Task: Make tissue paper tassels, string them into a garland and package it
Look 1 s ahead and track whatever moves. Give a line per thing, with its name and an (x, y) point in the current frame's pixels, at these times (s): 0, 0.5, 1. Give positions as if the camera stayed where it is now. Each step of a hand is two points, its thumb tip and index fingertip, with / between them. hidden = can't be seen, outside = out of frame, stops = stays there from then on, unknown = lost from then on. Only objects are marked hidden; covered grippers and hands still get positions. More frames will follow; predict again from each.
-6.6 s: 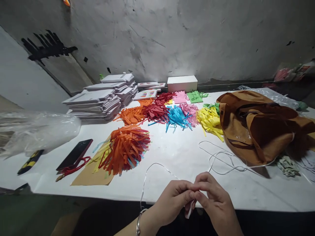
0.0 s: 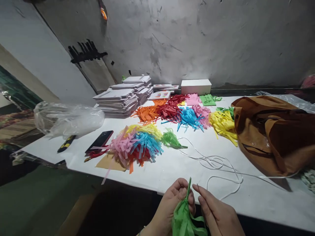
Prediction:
green tissue tassel: (186, 216) (187, 214) (187, 207)
left hand: (185, 188)/(186, 188) (191, 195)/(190, 192) (189, 191)/(188, 189)

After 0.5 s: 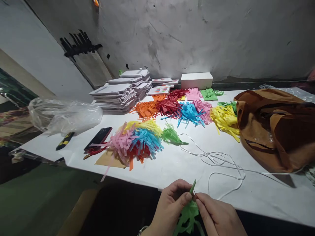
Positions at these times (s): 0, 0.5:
green tissue tassel: (188, 213) (188, 206)

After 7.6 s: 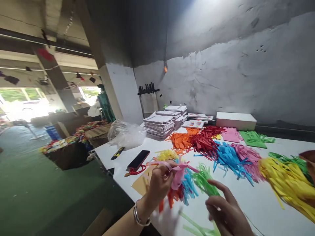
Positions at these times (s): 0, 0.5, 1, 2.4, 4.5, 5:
pink tissue tassel: (178, 176) (202, 223) outside outside (262, 202) (262, 202)
pink tissue tassel: hidden (173, 202) (173, 202) (173, 202) (174, 209) (178, 204)
red tissue tassel: (173, 195) (173, 195) (173, 195) (173, 195) (173, 195) (181, 166)
left hand: (176, 169)/(178, 170) (214, 210)/(215, 195) (218, 207)/(213, 205) (224, 220)/(219, 222) (194, 198)/(198, 181) (188, 162)/(184, 164)
right hand: (211, 204)/(206, 208) (219, 203)/(215, 208) (227, 218)/(221, 222) (227, 223)/(220, 210) unknown

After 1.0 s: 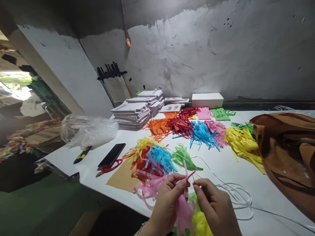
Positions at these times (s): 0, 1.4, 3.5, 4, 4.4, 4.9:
white string with needle: (237, 197) (237, 193) hidden hidden hidden (232, 186)
pink tissue tassel: (184, 206) (179, 217) (224, 161) stops
red tissue tassel: (145, 167) (145, 167) (145, 167) (155, 152) (156, 153) (160, 156)
left hand: (188, 180)/(185, 179) (194, 188)/(191, 191) (171, 177)/(175, 161) (165, 146)/(161, 148) unknown
right hand: (194, 188)/(191, 191) (196, 190)/(192, 180) unknown

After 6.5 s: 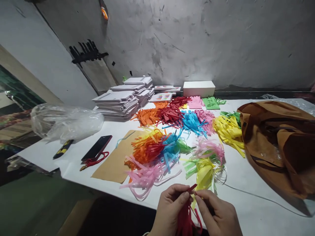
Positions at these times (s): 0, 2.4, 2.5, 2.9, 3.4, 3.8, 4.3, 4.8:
white string with needle: (221, 178) (221, 185) (221, 184) (220, 182) (218, 179) (217, 177) (217, 179) (216, 181)
red tissue tassel: (186, 216) (155, 194) (166, 193) (159, 196) stops
orange tissue tassel: (144, 151) (144, 151) (144, 151) (147, 154) (143, 140) (151, 157) (129, 146) (124, 153)
left hand: (190, 193)/(188, 190) (187, 205)/(192, 201) (179, 198)/(183, 188) (144, 142)/(141, 145) (132, 140)/(137, 138) (138, 155)/(146, 151) (106, 131)/(110, 125) (122, 127)/(127, 130)
right hand: (198, 199)/(193, 198) (195, 165)/(198, 166) (202, 166)/(206, 164) unknown

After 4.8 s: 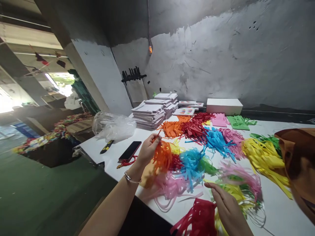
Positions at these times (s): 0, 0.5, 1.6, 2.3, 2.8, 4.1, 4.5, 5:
white string with needle: (257, 215) (259, 215) (256, 208) (253, 220) (266, 210) hidden hidden hidden
green tissue tassel: (207, 167) (207, 167) (207, 167) (207, 167) (207, 167) (207, 167) (208, 173) (230, 212)
red tissue tassel: (198, 218) (198, 218) (198, 218) (193, 223) (233, 225) hidden outside outside
orange tissue tassel: (160, 159) (178, 164) (186, 178) (188, 190) (200, 191) hidden (263, 185) (263, 185)
left hand: (162, 137)/(164, 139) (185, 167)/(187, 170) (200, 192)/(206, 191) (184, 176)/(192, 172) (180, 181)/(184, 178) (197, 166)/(200, 166) (225, 157)/(222, 156) (232, 190)/(229, 187)
right hand: (212, 188)/(204, 184) (211, 188)/(205, 190) (204, 181)/(201, 185) (203, 217)/(199, 219) (251, 222)/(237, 207) unknown

